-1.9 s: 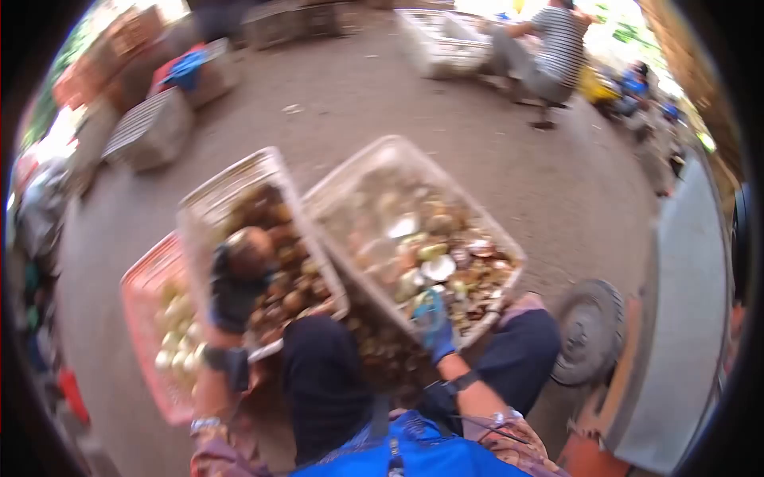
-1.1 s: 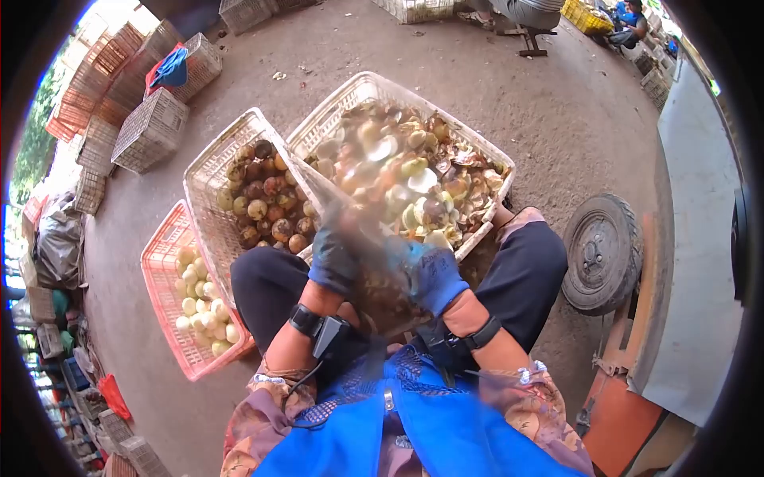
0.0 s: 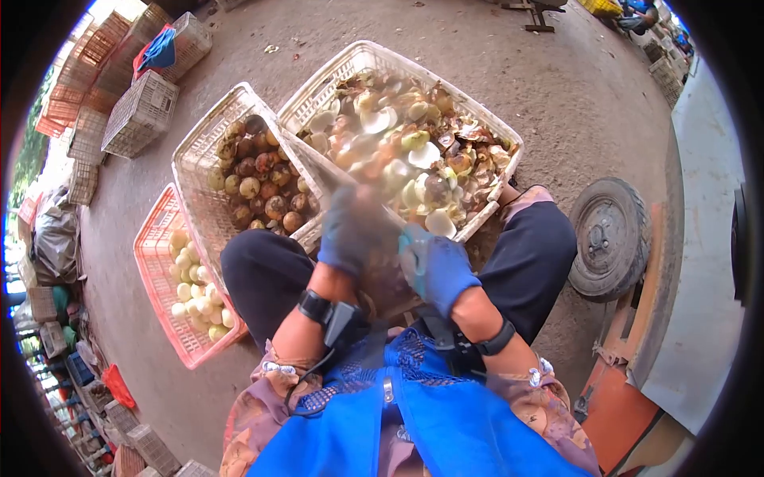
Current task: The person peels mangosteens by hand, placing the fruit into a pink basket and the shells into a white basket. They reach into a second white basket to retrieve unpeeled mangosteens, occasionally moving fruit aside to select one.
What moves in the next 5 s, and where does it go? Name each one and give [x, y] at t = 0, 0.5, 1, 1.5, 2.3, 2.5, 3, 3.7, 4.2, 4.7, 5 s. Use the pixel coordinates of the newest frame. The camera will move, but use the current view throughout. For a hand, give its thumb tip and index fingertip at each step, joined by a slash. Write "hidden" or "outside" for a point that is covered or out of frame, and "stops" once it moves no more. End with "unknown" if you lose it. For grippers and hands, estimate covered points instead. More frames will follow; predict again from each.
round onion-like bulb: [364, 207] [365, 203] [368, 202] [370, 204] [377, 207] [377, 206] [386, 198] [388, 191] [398, 181] [360, 198] [361, 198]
small paring knife: [393, 219] [376, 217] hidden hidden hidden hidden hidden [457, 177] [440, 173] [395, 220] hidden
left hand: [349, 193]/[366, 189] [339, 185]/[365, 184] [376, 197]/[370, 194] [367, 194]/[368, 189] [382, 200]/[377, 195] [358, 196]/[368, 192] [394, 199]/[386, 183] [407, 204]/[409, 183] [392, 197]/[395, 176] [342, 185]/[365, 174] [335, 184]/[363, 179]
right hand: [408, 247]/[411, 239] [395, 233]/[399, 229] [389, 223]/[393, 217] [391, 234]/[393, 228] [404, 229]/[402, 223] [397, 233]/[399, 226] [401, 217]/[402, 213] [439, 187]/[437, 182] [408, 204]/[416, 169] [408, 224]/[405, 209] [393, 233]/[397, 225]

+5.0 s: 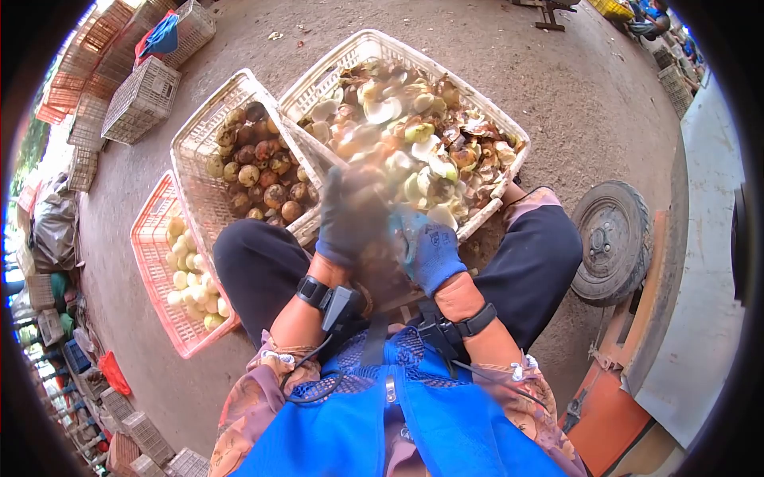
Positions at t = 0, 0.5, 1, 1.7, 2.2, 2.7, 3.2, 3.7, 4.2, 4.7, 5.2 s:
round onion-like bulb: [362, 191] [371, 196] [386, 194] [396, 182] [406, 191] [401, 184] [394, 186] [390, 192] [398, 188] stops
small paring knife: hidden hidden hidden [449, 168] [463, 166] [437, 180] [422, 201] hidden hidden hidden hidden
left hand: [335, 176]/[364, 171] [351, 176]/[376, 175] [378, 187]/[385, 173] [409, 199]/[411, 175] [412, 209]/[410, 182] [394, 209]/[389, 173] [405, 207]/[385, 170] [398, 220]/[380, 182] [409, 219]/[390, 180] [405, 209]/[390, 176] [406, 220]/[390, 180]
right hand: [393, 228]/[398, 220] [402, 227]/[407, 222] [415, 219]/[413, 213] [422, 196]/[420, 191] [430, 183]/[432, 177] [423, 204]/[417, 189] [421, 212]/[429, 176] [418, 211]/[420, 213] [429, 210]/[423, 219] [428, 219]/[428, 225] [428, 215]/[434, 216]

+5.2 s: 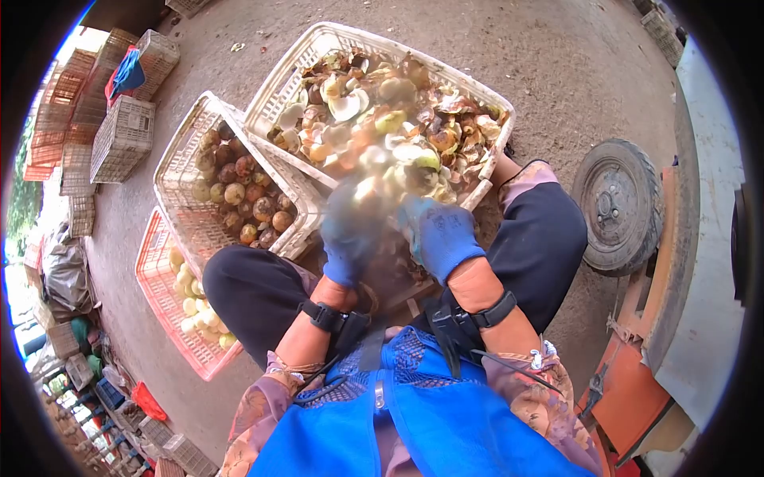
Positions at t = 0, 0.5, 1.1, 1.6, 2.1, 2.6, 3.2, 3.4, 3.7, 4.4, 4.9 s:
round onion-like bulb: [368, 193] [366, 192] [372, 191] [364, 191] [374, 192] [376, 187] [341, 205] [344, 210] [342, 214] [354, 210] [360, 205]
small paring knife: hidden hidden hidden hidden hidden [409, 176] [381, 227] [369, 229] [381, 215] [408, 185] [425, 167]
left hand: [383, 224]/[357, 186] [387, 226]/[361, 190] [389, 223]/[362, 185] [377, 221]/[352, 187] [384, 221]/[361, 186] [379, 218]/[349, 182] [328, 211]/[344, 197] [337, 239]/[342, 208] [327, 219]/[345, 206] [337, 212]/[351, 198] [363, 215]/[366, 190]
right hand: [405, 216]/[413, 215] [406, 220]/[412, 217] [413, 214]/[416, 210] [410, 220]/[413, 214] [398, 210]/[395, 218] [391, 207]/[392, 185] [392, 229]/[385, 197] [385, 234]/[382, 220] [387, 226]/[383, 213] [402, 220]/[392, 200] [408, 206]/[406, 196]

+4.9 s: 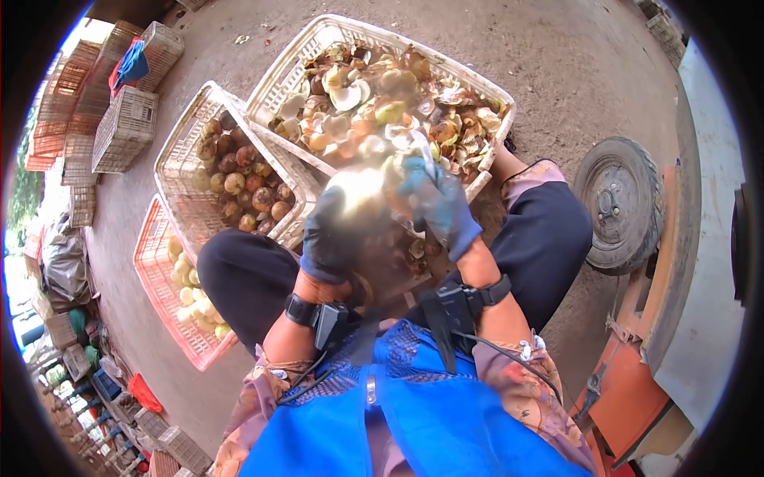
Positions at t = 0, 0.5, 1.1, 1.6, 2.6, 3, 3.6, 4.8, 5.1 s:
small paring knife: [424, 155] hidden hidden [381, 204] [408, 170] [414, 166] hidden [413, 165] [415, 169]
left hand: [360, 200]/[364, 177] [355, 196]/[358, 175] [382, 219]/[371, 181] [332, 219]/[346, 186] [358, 196]/[357, 168] [375, 216]/[363, 182] [342, 193]/[357, 179] [366, 194]/[354, 157] [361, 193]/[363, 169]
right hand: [407, 194]/[405, 184] [388, 210]/[389, 184] [397, 192]/[397, 172] [408, 215]/[383, 171] [390, 200]/[382, 186] [399, 200]/[391, 180] [405, 204]/[391, 174] [396, 193]/[391, 177] [407, 194]/[393, 189]

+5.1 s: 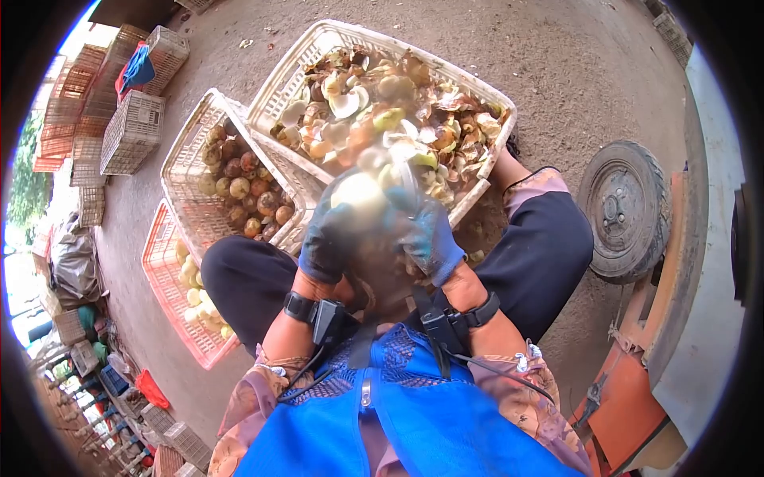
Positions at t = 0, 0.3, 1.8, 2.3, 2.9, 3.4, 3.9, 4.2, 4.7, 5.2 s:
round onion-like bulb: [358, 198] [347, 193] [350, 198] [183, 263] hidden hidden hidden hidden hidden hidden
small paring knife: [407, 181] hidden [451, 156] [449, 185] [439, 155] [426, 166] [409, 155] [405, 154] [405, 154] [369, 153]
round onion-like bulb: hidden hidden hidden hidden hidden hidden [270, 201] [270, 201] [271, 198] [179, 229]
left hand: [353, 206]/[357, 181] [335, 200]/[345, 176] [365, 219]/[362, 187] [193, 272]/[193, 258] [179, 262]/[185, 257] [260, 195]/[260, 191] [271, 200]/[266, 201] [280, 201]/[267, 198] [276, 196]/[268, 189] [184, 241]/[167, 205]
right hand: [398, 206]/[385, 201] [413, 197]/[412, 178] [425, 168]/[421, 154] [429, 216]/[424, 197] [421, 180]/[422, 163] [409, 184]/[418, 169] [410, 188]/[420, 170] [405, 186]/[417, 165] [409, 187]/[412, 170] [359, 188]/[359, 162]

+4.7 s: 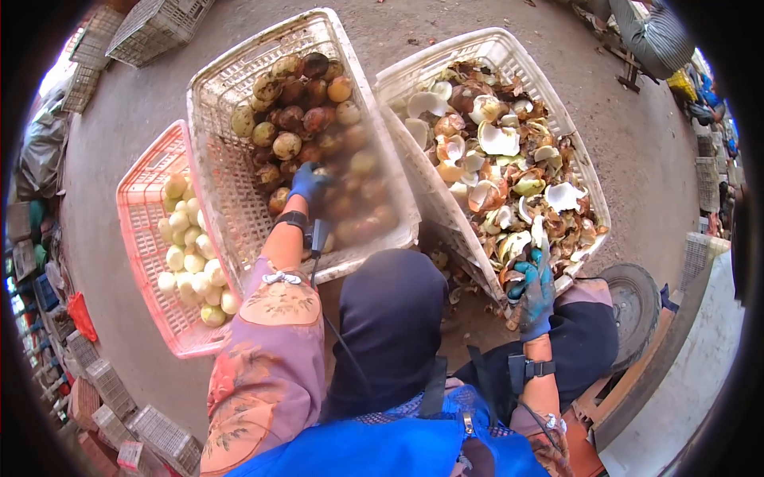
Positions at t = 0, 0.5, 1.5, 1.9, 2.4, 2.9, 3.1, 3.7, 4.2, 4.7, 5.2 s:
small paring knife: [537, 234] [559, 252] [504, 334] hidden hidden hidden hidden hidden [529, 251] [575, 288] [581, 289]
round onion-like bulb: [322, 175] [302, 255] [496, 308] [487, 298] [498, 312] [493, 299] [488, 290] [515, 294] [506, 273] [545, 284] [548, 286]
left hand: [333, 177]/[322, 163] [316, 289]/[283, 191] [512, 329]/[504, 293] [474, 274]/[492, 274] [516, 305]/[507, 288] [506, 296]/[501, 270] [501, 291]/[493, 268] [502, 286]/[513, 280] [491, 259]/[499, 253] [541, 312]/[545, 268] [540, 321]/[547, 266]
right hand: [530, 267]/[533, 250] [533, 278]/[540, 248] [503, 344]/[511, 331] [499, 333]/[507, 323] [501, 326]/[507, 314] [500, 306]/[507, 297] [509, 307]/[514, 296] [508, 309]/[517, 295] [506, 269]/[506, 258] [547, 316]/[563, 276] [546, 317]/[565, 276]

